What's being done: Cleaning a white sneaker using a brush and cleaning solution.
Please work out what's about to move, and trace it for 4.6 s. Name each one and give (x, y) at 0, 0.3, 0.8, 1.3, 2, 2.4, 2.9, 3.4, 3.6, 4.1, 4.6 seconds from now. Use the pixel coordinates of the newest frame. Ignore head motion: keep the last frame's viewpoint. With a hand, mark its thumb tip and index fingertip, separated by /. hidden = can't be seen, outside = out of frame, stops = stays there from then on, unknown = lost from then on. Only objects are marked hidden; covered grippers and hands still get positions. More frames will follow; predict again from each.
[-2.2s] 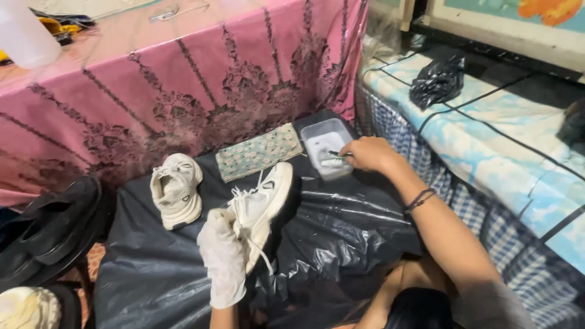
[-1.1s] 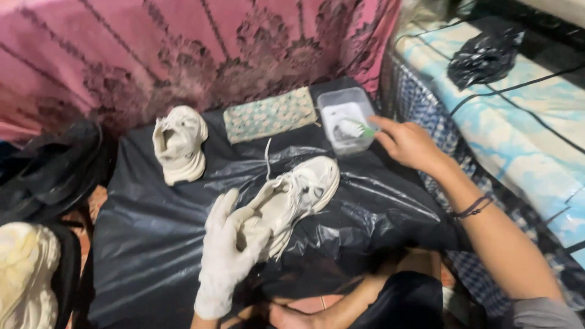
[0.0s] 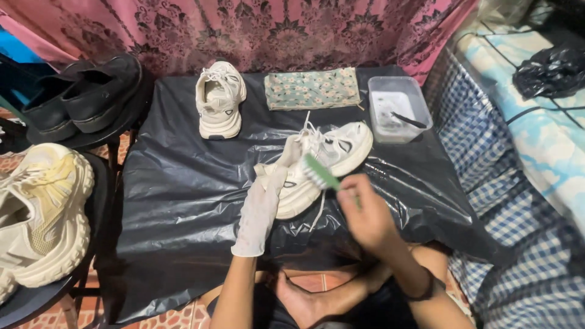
white sneaker: (315, 164) (310, 168) (313, 168) (318, 165) (316, 171) (316, 173) (322, 176) (322, 177) (326, 177) stops
green scrub brush: (324, 175) (314, 171) (316, 155) (297, 189) (330, 145) (314, 164) (351, 147) (331, 161) (321, 174) (319, 179) (324, 184)
left hand: (292, 159)/(277, 165) (283, 167)/(274, 174) (277, 171)/(275, 179) (281, 165)/(276, 174) (283, 168)/(271, 173) (284, 173)/(275, 171) (289, 168)/(287, 171) (287, 180)/(287, 167) stops
right hand: (343, 195)/(343, 188) (325, 194)/(313, 170) (319, 173)/(315, 150) (298, 208)/(289, 182) (332, 161)/(329, 139) (322, 182)/(315, 162) (354, 164)/(352, 145) (334, 179)/(333, 153) (326, 196)/(325, 168) (325, 200)/(324, 171) (328, 208)/(329, 180)

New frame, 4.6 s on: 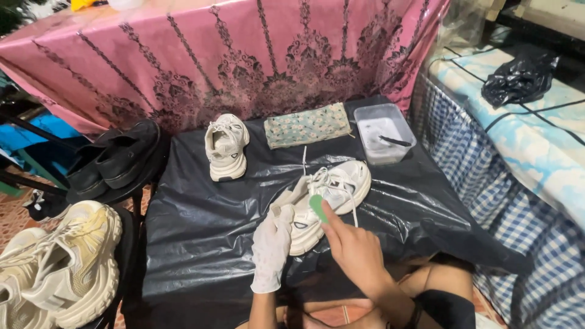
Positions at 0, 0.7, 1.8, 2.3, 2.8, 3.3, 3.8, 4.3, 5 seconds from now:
green scrub brush: (320, 208) (316, 203) (321, 186) (322, 208) (331, 198) (332, 194) (321, 212) (329, 193) (326, 205)
left hand: (283, 205)/(286, 198) (279, 205)/(292, 204) (285, 207)/(289, 211) (286, 209)/(288, 197) (289, 209)/(286, 194) (286, 209)/(287, 193) (290, 208)/(299, 191) (291, 210)/(289, 195) (289, 211)/(289, 196)
right hand: (327, 230)/(324, 204) (323, 222)/(320, 198) (327, 204)/(326, 182) (328, 223)/(321, 201) (335, 216)/(334, 194) (335, 211)/(334, 188) (327, 229)/(324, 206) (335, 210)/(333, 188) (333, 223)/(330, 203)

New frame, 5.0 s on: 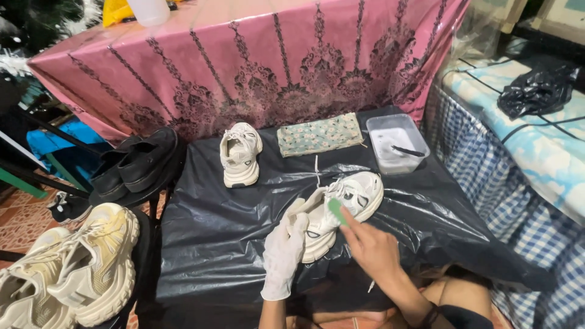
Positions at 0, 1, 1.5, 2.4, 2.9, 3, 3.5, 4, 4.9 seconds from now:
white sneaker: (333, 212) (332, 213) (334, 214) (328, 201) (322, 197) (321, 195) (321, 194) (319, 192) (317, 190)
green scrub brush: (338, 212) (333, 217) (351, 195) (345, 201) (360, 182) (369, 173) (318, 211) (337, 199) (340, 202)
left hand: (302, 215)/(301, 201) (302, 214)/(300, 201) (303, 215)/(301, 201) (286, 202)/(302, 190) (286, 194)/(285, 204) (287, 194)/(286, 204) (281, 198)/(292, 204) (281, 197)/(290, 205) (282, 191)/(282, 200)
right hand: (344, 230)/(342, 209) (343, 233)/(339, 214) (357, 214)/(355, 195) (350, 220)/(351, 199) (363, 201)/(363, 181) (371, 192)/(373, 171) (334, 232)/(324, 211) (346, 218)/(344, 198) (347, 221)/(343, 205)

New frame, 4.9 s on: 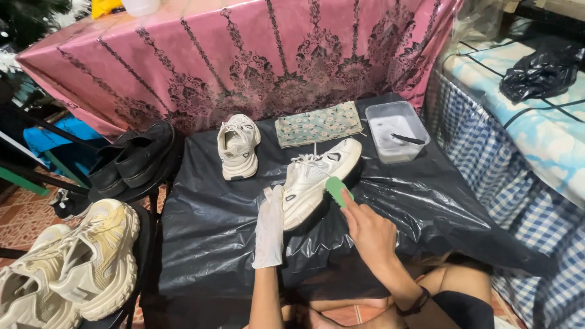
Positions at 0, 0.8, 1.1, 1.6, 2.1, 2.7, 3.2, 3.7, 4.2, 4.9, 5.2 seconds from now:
white sneaker: (314, 180) (317, 183) (323, 187) stops
green scrub brush: (337, 192) (315, 186) (323, 177) (365, 158) (437, 139) (400, 143) (397, 141) (397, 139) (397, 137) (404, 138) (412, 135)
left hand: (279, 182)/(279, 191) (276, 190)/(291, 195) (288, 185)/(297, 192) (284, 192)/(292, 192) (286, 188)/(288, 190) (281, 192)/(290, 193) (280, 194)/(292, 194) (284, 193)/(291, 197) (279, 191)/(292, 193) (278, 194)/(283, 185) (285, 189)/(263, 169)
right hand: (345, 210)/(341, 194) (323, 204)/(318, 192) (330, 195)/(326, 180) (370, 176)/(374, 156) (446, 156)/(435, 143) (414, 151)/(416, 141) (408, 142)/(399, 141) (412, 145)/(407, 137) (410, 143)/(407, 135) (421, 141)/(426, 144) (423, 152)/(430, 159)

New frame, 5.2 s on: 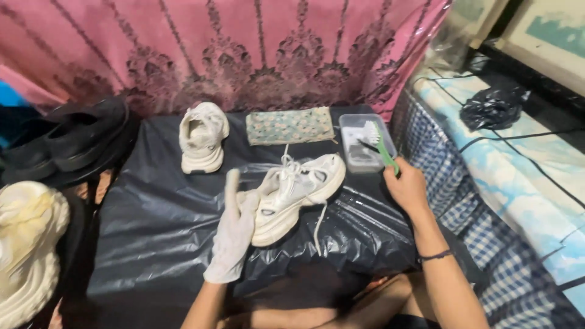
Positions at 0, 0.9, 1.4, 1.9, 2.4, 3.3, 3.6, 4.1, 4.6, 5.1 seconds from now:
white sneaker: (292, 194) (301, 166) (283, 154) (278, 154) (274, 148) (275, 158) (281, 156) (278, 157) (283, 155) (283, 155)
green scrub brush: (382, 149) (391, 142) (370, 152) (369, 145) (360, 108) (286, 148) (281, 168) (295, 148) (285, 161) (286, 153)
left hand: (254, 192)/(232, 167) (284, 167)/(265, 168) (267, 152)/(251, 161) (255, 144)/(247, 160) (262, 150)/(242, 152) (261, 160)/(260, 164) (262, 157)/(258, 162) (264, 156)/(261, 161) (266, 149)/(266, 154) (265, 150)/(265, 154)
right hand: (390, 167)/(395, 174) (404, 158)/(396, 161) (385, 164)/(396, 178) (386, 153)/(391, 161) (375, 132)/(366, 118) (290, 158)/(306, 150) (282, 179)/(303, 166) (295, 158)/(319, 156) (285, 172)/(308, 166) (289, 164)/(309, 160)

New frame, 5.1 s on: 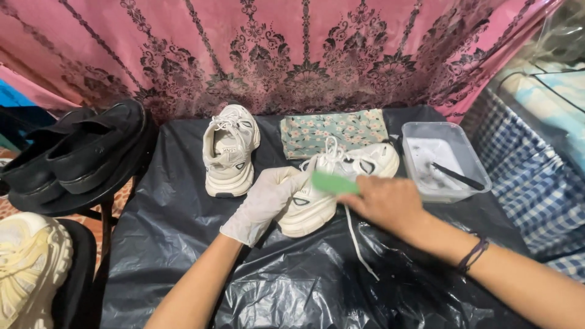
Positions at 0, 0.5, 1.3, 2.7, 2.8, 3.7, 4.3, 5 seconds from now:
white sneaker: (331, 185) (331, 184) (334, 186) (337, 189) (336, 190) (333, 190) (338, 199) (339, 180)
green scrub brush: (336, 184) (343, 167) (323, 196) (344, 182) (334, 195) (338, 191) (359, 180) (320, 211)
left hand: (308, 177)/(308, 183) (310, 174)/(309, 186) (317, 177)/(313, 190) (315, 163)/(320, 168) (316, 162)/(323, 166) (304, 162)/(312, 164) (320, 224)/(316, 202) (308, 170)/(303, 192)
right hand: (340, 200)/(367, 193) (347, 185)/(374, 180) (327, 211)/(358, 202) (343, 198)/(375, 186) (336, 211)/(365, 195) (340, 210)/(369, 196) (359, 195)/(371, 177) (337, 228)/(320, 206)

